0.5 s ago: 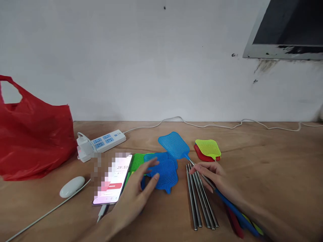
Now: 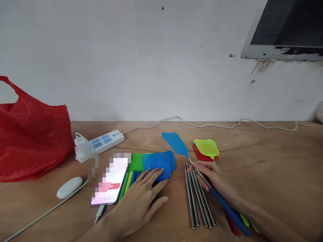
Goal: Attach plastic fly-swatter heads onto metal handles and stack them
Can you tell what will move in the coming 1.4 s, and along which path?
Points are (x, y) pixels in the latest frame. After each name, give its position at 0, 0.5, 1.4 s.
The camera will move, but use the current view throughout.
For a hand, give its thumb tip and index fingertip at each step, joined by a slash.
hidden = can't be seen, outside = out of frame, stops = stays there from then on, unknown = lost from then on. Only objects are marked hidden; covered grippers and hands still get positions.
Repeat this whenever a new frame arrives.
blue fly swatter with metal shaft and blue grip: (177, 145) (182, 142) (206, 154)
left hand: (167, 199)/(171, 181) (163, 189)/(165, 176) (166, 194)/(167, 196)

